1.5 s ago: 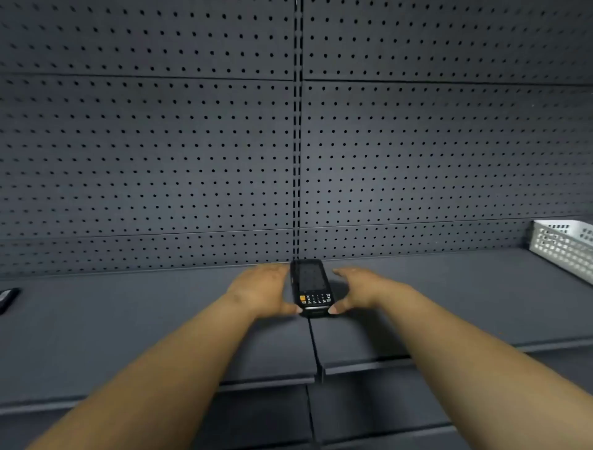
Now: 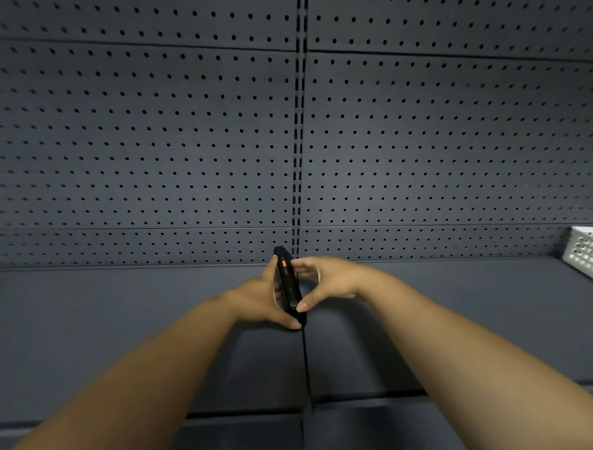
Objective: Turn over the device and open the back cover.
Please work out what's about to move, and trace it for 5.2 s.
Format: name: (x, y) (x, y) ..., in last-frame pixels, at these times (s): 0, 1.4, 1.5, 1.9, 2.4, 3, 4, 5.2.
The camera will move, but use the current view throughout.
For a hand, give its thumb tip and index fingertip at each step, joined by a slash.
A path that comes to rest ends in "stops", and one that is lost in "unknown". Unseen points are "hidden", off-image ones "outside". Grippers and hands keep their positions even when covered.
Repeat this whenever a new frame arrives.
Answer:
black handheld scanner device: (290, 285) (283, 290) (287, 289) (293, 294) (295, 298) stops
black back cover: hidden (281, 291) (284, 290) (291, 295) stops
left hand: (298, 326)/(276, 252) (284, 328)/(264, 258) (289, 327)/(267, 257) (292, 335)/(276, 265) (293, 338)/(280, 272) (294, 337)/(289, 281) (281, 290)/(282, 275) (277, 271)/(270, 275)
right hand: (300, 312)/(290, 267) (291, 325)/(291, 274) (295, 323)/(294, 275) (315, 324)/(298, 296) (311, 308)/(307, 288) (307, 273)/(308, 272) (302, 318)/(304, 276) (305, 335)/(302, 283)

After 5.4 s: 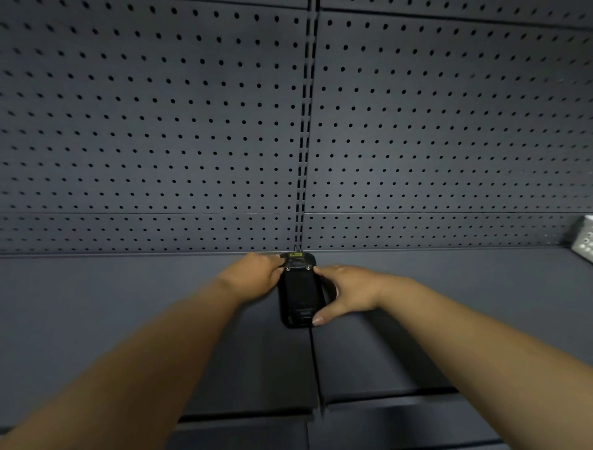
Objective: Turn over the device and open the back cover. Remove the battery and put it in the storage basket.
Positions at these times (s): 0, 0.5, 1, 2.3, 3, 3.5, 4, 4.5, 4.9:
black back cover: (301, 291) (302, 292) (304, 280) (382, 295) stops
flat black battery: hidden hidden hidden (302, 290) (301, 283) (302, 277) (301, 272) (361, 251) (435, 251)
left hand: (284, 266)/(283, 262) (294, 330)/(279, 259) (295, 330)/(288, 257) (298, 330)/(288, 266) (299, 327)/(288, 266) (298, 327)/(289, 269) (299, 327)/(290, 271) (303, 253)/(285, 261) (379, 247)/(360, 253)
right hand: (310, 320)/(308, 273) (303, 275)/(295, 262) (301, 260)/(298, 252) (303, 303)/(300, 271) (305, 287)/(305, 280) (283, 285)/(306, 267) (289, 268)/(314, 277) (352, 245)/(372, 258) (421, 247)/(447, 261)

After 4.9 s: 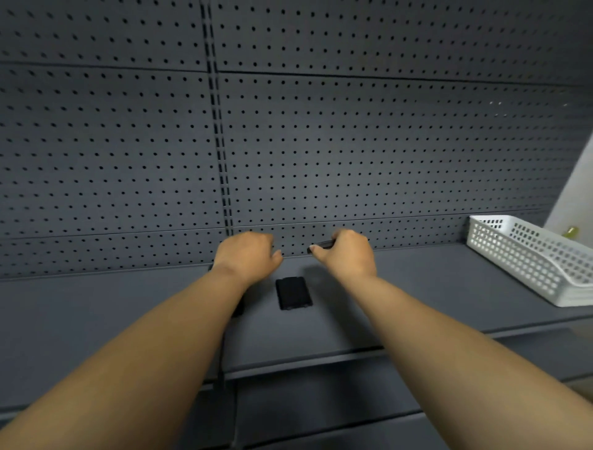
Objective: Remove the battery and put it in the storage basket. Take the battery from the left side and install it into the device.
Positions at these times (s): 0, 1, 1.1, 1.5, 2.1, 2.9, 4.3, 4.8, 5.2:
flat black battery: (323, 246) (391, 263) (394, 263) (416, 256) (519, 226) (553, 262) hidden hidden hidden
left hand: (278, 245)/(264, 252) (348, 269)/(330, 271) (347, 269)/(330, 269) (366, 265)/(347, 266) (461, 249)/(440, 252) (499, 254)/(479, 256) (442, 254)/(419, 244) (362, 256)/(344, 243) (338, 260)/(322, 247)
right hand: (312, 244)/(332, 253) (383, 261)/(396, 257) (386, 261)/(400, 256) (409, 253)/(421, 246) (516, 226)/(516, 224) (552, 261)/(554, 259) (476, 244)/(470, 222) (407, 251)/(405, 227) (388, 264)/(388, 240)

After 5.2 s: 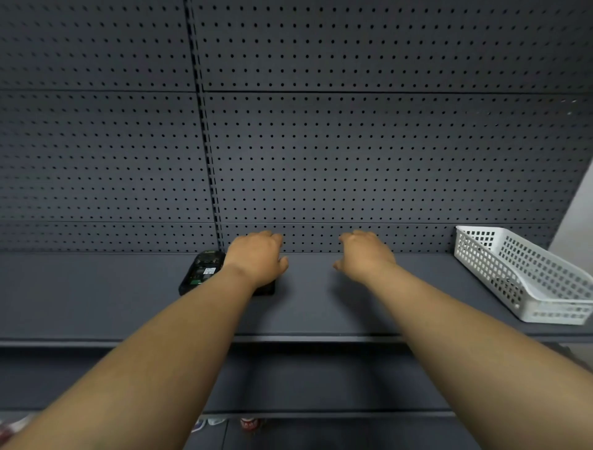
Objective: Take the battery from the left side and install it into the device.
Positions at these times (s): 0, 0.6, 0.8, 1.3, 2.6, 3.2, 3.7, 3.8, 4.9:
left hand: (285, 252)/(277, 240) (268, 263)/(258, 251) (247, 258)/(239, 248) (171, 244)/(170, 235) (118, 253)/(117, 245) (37, 243)/(42, 234) outside/(2, 240) outside outside
right hand: (335, 260)/(342, 239) (321, 267)/(328, 244) (300, 266)/(308, 245) (222, 255)/(235, 235) (167, 254)/(186, 232) (78, 247)/(103, 227) (33, 255)/(61, 235) (31, 255)/(60, 233) outside/(14, 242)

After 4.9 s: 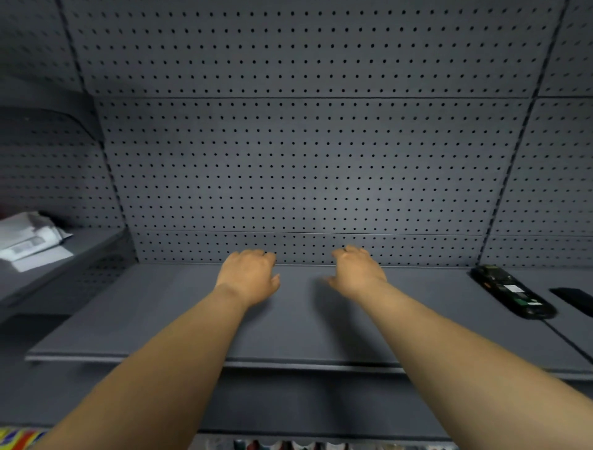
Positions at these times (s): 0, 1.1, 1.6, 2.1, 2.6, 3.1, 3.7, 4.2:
flat black battery: hidden (238, 280) (253, 264) (315, 258) (381, 268) (395, 266) (399, 265) (443, 264)
left hand: (278, 270)/(268, 260) (193, 266)/(191, 259) (212, 259)/(209, 253) (279, 258)/(272, 251) (347, 271)/(334, 262) (356, 269)/(345, 260) (356, 266)/(344, 258) (406, 272)/(392, 263)
right hand: (331, 274)/(335, 256) (230, 291)/(250, 280) (249, 272)/(265, 267) (311, 267)/(326, 263) (380, 279)/(396, 269) (393, 278)/(409, 267) (395, 276)/(412, 267) (441, 275)/(457, 264)

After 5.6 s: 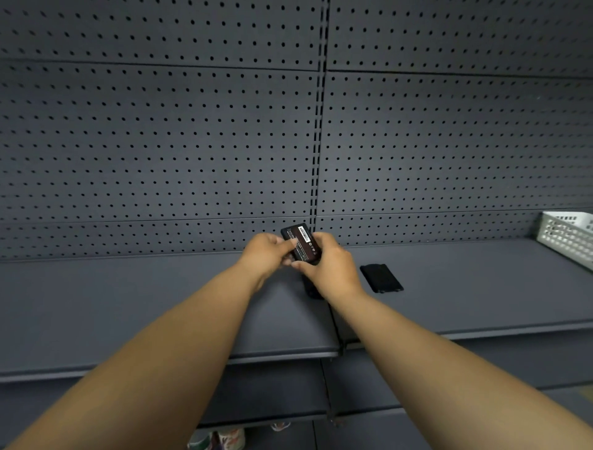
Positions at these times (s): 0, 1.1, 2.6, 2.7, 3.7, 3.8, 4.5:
flat black battery: (301, 243) (334, 257) (318, 269) stops
left hand: (296, 239)/(294, 251) (325, 255)/(323, 253) (310, 280)/(307, 268) (309, 278)/(306, 266) (308, 278)/(307, 268) (307, 279)/(306, 270) (312, 273)/(301, 283)
right hand: (293, 261)/(310, 235) (339, 264)/(342, 253) (325, 279)/(326, 262) (325, 279)/(325, 262) (330, 278)/(330, 274) (330, 278)/(330, 275) (324, 271)/(335, 285)

